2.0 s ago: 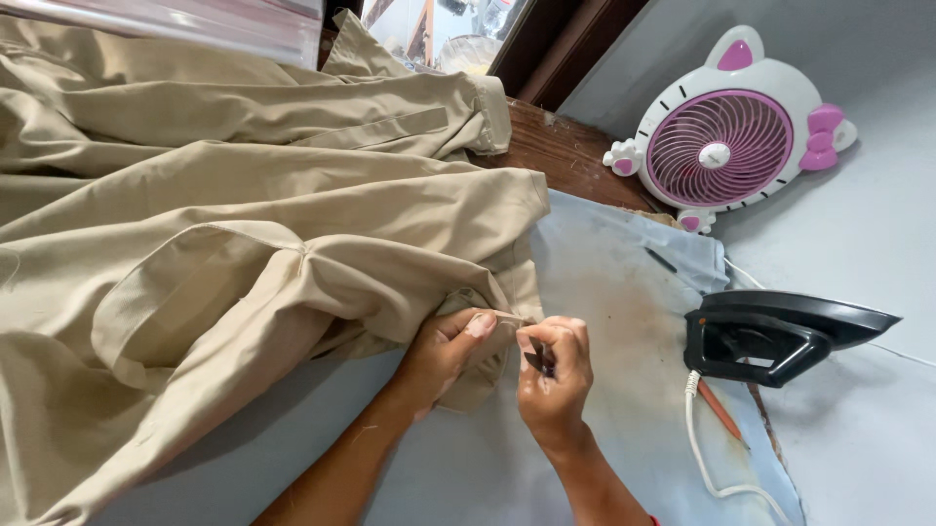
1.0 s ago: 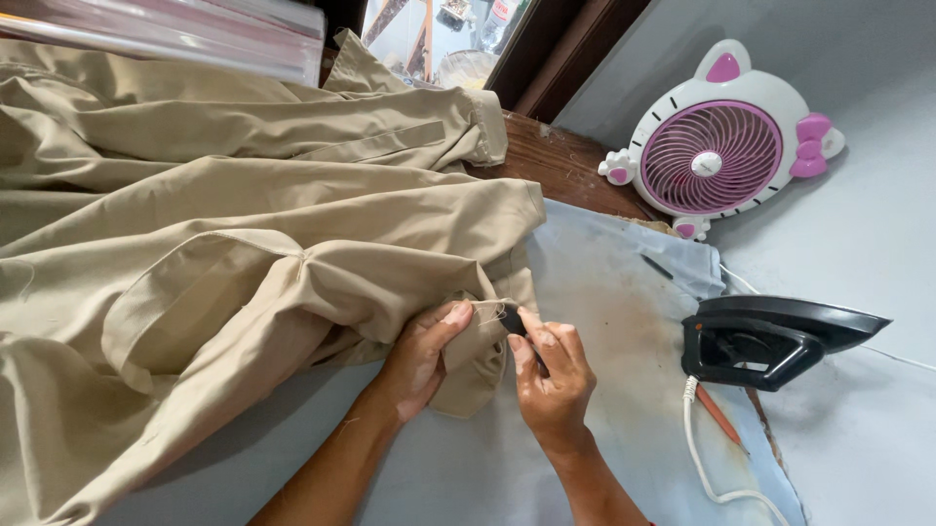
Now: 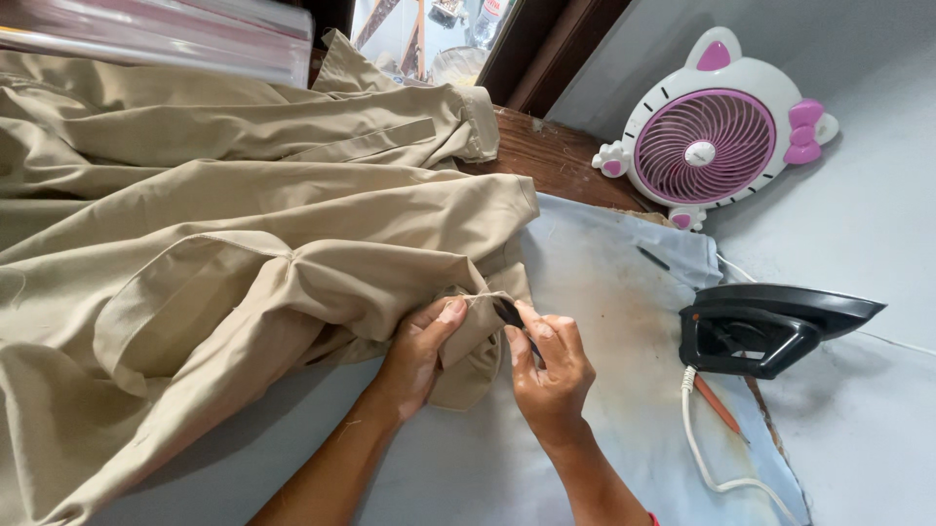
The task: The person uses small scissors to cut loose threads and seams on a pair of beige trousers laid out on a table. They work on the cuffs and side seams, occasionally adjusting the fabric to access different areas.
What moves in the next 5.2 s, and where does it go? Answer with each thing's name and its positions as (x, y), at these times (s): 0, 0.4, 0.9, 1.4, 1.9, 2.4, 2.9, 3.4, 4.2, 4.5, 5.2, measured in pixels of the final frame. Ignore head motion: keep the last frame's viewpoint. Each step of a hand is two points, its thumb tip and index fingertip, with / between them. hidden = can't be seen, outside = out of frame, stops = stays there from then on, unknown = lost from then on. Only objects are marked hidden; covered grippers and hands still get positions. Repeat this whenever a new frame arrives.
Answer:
small black thread snips: (519, 326) (529, 325) (516, 378) (521, 357) (502, 357) (509, 331) (507, 328) (523, 354) (557, 312) (577, 304) (581, 304)
left hand: (461, 304)/(484, 310) (478, 314)/(502, 318) (472, 314)/(491, 309) (492, 318)/(512, 315) (469, 310)/(491, 318) (463, 305)/(492, 303) (470, 312)/(492, 306) (485, 333)/(500, 326) (366, 263)/(389, 272) (376, 248)/(401, 256) (396, 251)/(442, 264)
right hand: (515, 325)/(520, 307) (523, 325)/(520, 306) (473, 375)/(476, 386) (508, 329)/(502, 323) (487, 369)/(502, 327) (506, 333)/(509, 313) (509, 330)/(504, 313) (501, 336)/(499, 331) (521, 307)/(517, 299) (554, 286)/(535, 283) (556, 273)/(538, 281)

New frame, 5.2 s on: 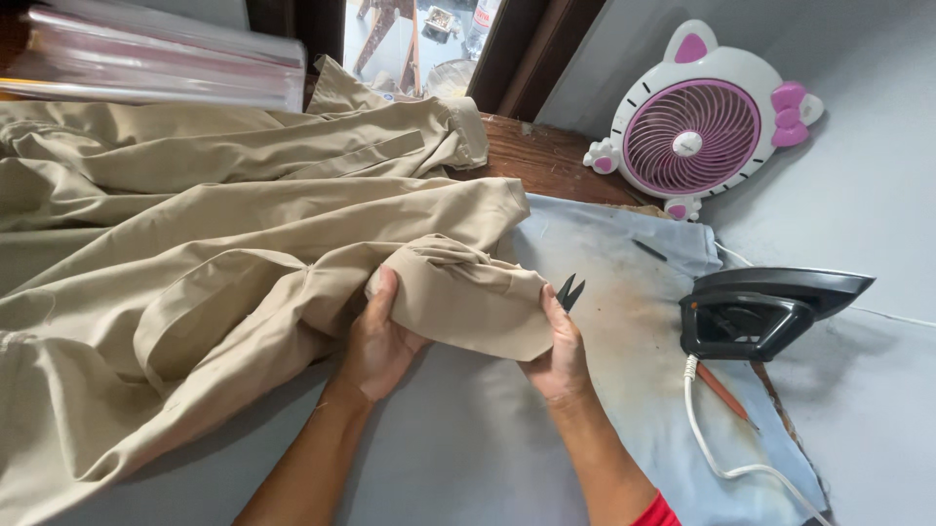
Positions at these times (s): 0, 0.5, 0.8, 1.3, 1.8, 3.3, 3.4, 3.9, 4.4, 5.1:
small black thread snips: (566, 300) (535, 312) (530, 343) (513, 354) (492, 345) (489, 368) (486, 368) (540, 376) (531, 326) (569, 321)
left hand: (385, 260)/(430, 270) (442, 288)/(445, 276) (474, 299)/(464, 282) (479, 318)/(472, 291) (442, 297)/(463, 287) (450, 309)/(512, 343) (456, 312)/(505, 360) (386, 260)/(450, 267) (461, 304)/(472, 281) (422, 311)/(441, 302)
right hand: (540, 271)/(522, 280) (503, 298)/(504, 301) (500, 320)/(506, 306) (500, 328)/(494, 334) (479, 349)/(490, 346) (474, 350)/(480, 343) (507, 366)/(474, 348) (510, 350)/(505, 360) (491, 301)/(498, 332) (541, 304)/(530, 311)

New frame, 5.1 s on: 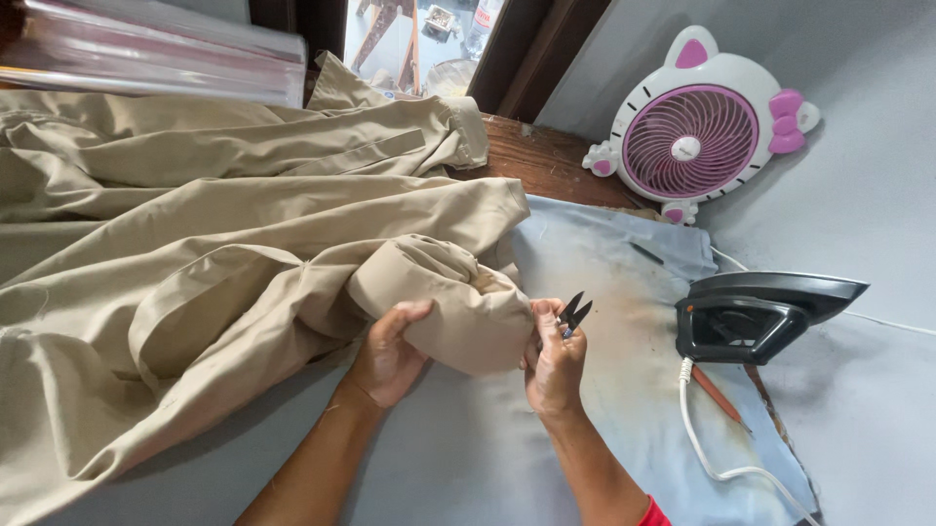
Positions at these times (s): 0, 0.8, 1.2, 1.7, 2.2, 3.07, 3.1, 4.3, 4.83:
small black thread snips: (569, 320) (516, 390) (534, 317) (524, 332) (560, 305) (513, 345) (510, 346) (511, 327) (519, 323)
left hand: (422, 308)/(441, 300) (442, 301)/(450, 278) (498, 354)/(490, 316) (495, 388)/(496, 370) (448, 283)/(461, 285) (466, 279)/(464, 275) (476, 285)/(469, 277) (423, 277)/(443, 280) (437, 275)/(450, 278)
right hand: (542, 303)/(530, 309) (496, 364)/(493, 377) (500, 312)/(507, 311) (511, 333)/(510, 343) (537, 298)/(537, 306) (484, 325)/(479, 320) (486, 323)/(481, 320) (493, 326)/(501, 314) (499, 323)/(506, 313)

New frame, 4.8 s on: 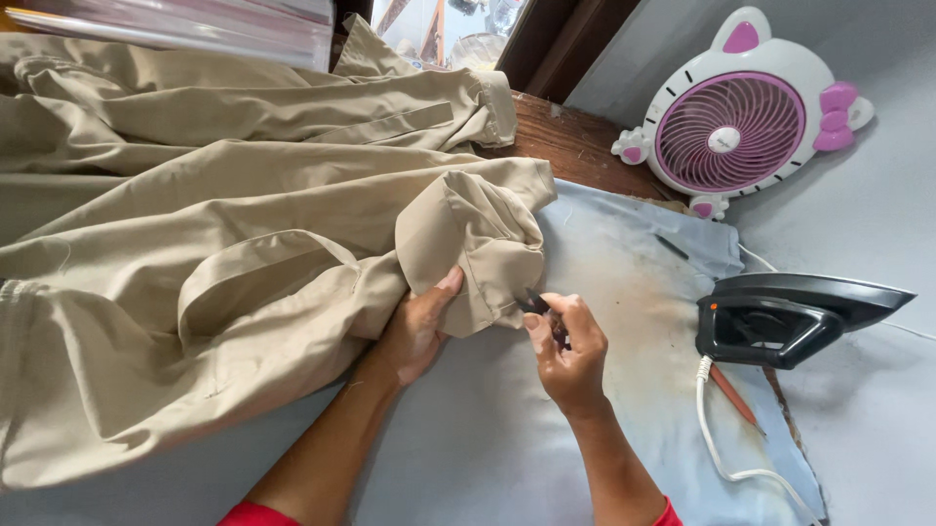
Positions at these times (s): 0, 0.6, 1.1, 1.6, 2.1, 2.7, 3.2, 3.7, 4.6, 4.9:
small black thread snips: (547, 316) (521, 398) (534, 344) (516, 331) (515, 322) (534, 324) (524, 330) (514, 339) (566, 340) (583, 319)
left hand: (466, 261)/(478, 264) (472, 280)/(489, 276) (517, 300)/(498, 272) (495, 271)/(479, 259) (495, 277)/(487, 258) (502, 292)/(491, 278) (478, 297)/(488, 277) (482, 320)/(492, 317) (462, 290)/(483, 286) (485, 320)/(490, 300)
right hand: (526, 314)/(533, 304) (497, 378)/(496, 388) (516, 324)/(517, 324) (498, 332)/(507, 321) (499, 323)/(513, 312) (507, 323)/(510, 322) (510, 340)/(519, 321) (504, 340)/(512, 334) (545, 318)/(542, 337) (564, 299)/(539, 304)

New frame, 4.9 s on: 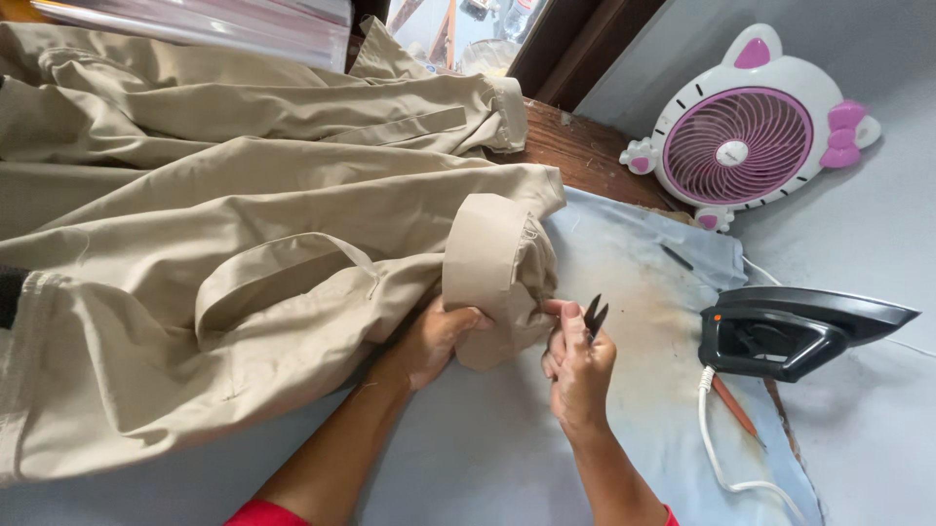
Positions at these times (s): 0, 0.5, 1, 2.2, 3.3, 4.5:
small black thread snips: (591, 324) (588, 359) (573, 310) (570, 322) (519, 343) (498, 486)
left hand: (493, 323)/(498, 303) (488, 319)/(489, 298) (493, 324)/(493, 290) (522, 302)/(505, 273) (501, 301)/(503, 276) (502, 309)/(505, 279)
right hand: (572, 304)/(547, 308) (569, 370)/(550, 383) (549, 296)/(548, 308) (537, 312)/(538, 320) (516, 344)/(523, 335) (462, 468)/(459, 453)

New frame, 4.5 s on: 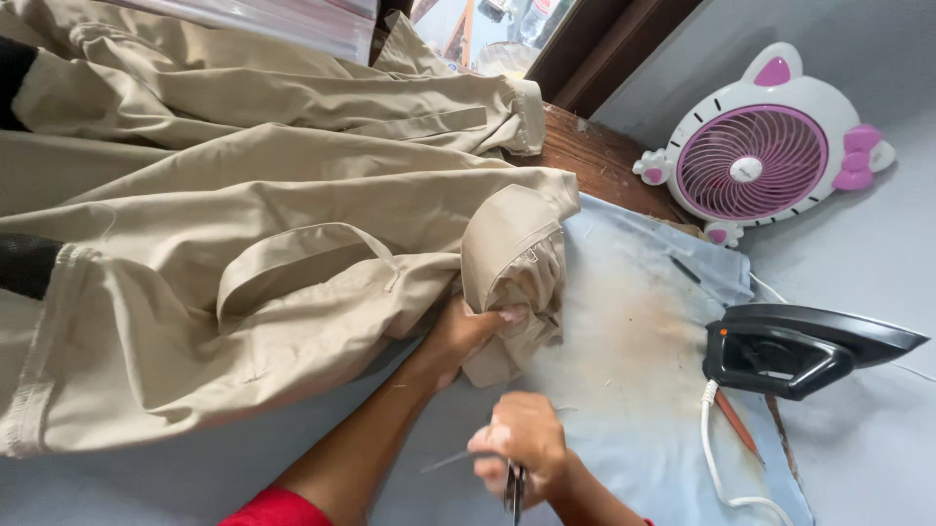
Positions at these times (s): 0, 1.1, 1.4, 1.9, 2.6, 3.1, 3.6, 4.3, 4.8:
small black thread snips: (515, 485) (592, 317) (583, 337) (579, 348) (564, 357) (564, 365) (549, 332) stops
left hand: (523, 310)/(524, 281) (548, 327)/(533, 322) (447, 252)/(439, 253) (500, 281)/(502, 260) (527, 315)/(513, 328) (514, 289)/(517, 266) (501, 281)/(513, 262) (514, 289)/(527, 275) (523, 300)/(526, 310)
right hand: (481, 465)/(476, 451) (576, 319)/(575, 297) (546, 322)/(563, 296) (555, 326)/(556, 313) (540, 338)/(537, 342) (540, 346)/(545, 337) (546, 335)/(552, 313) stops

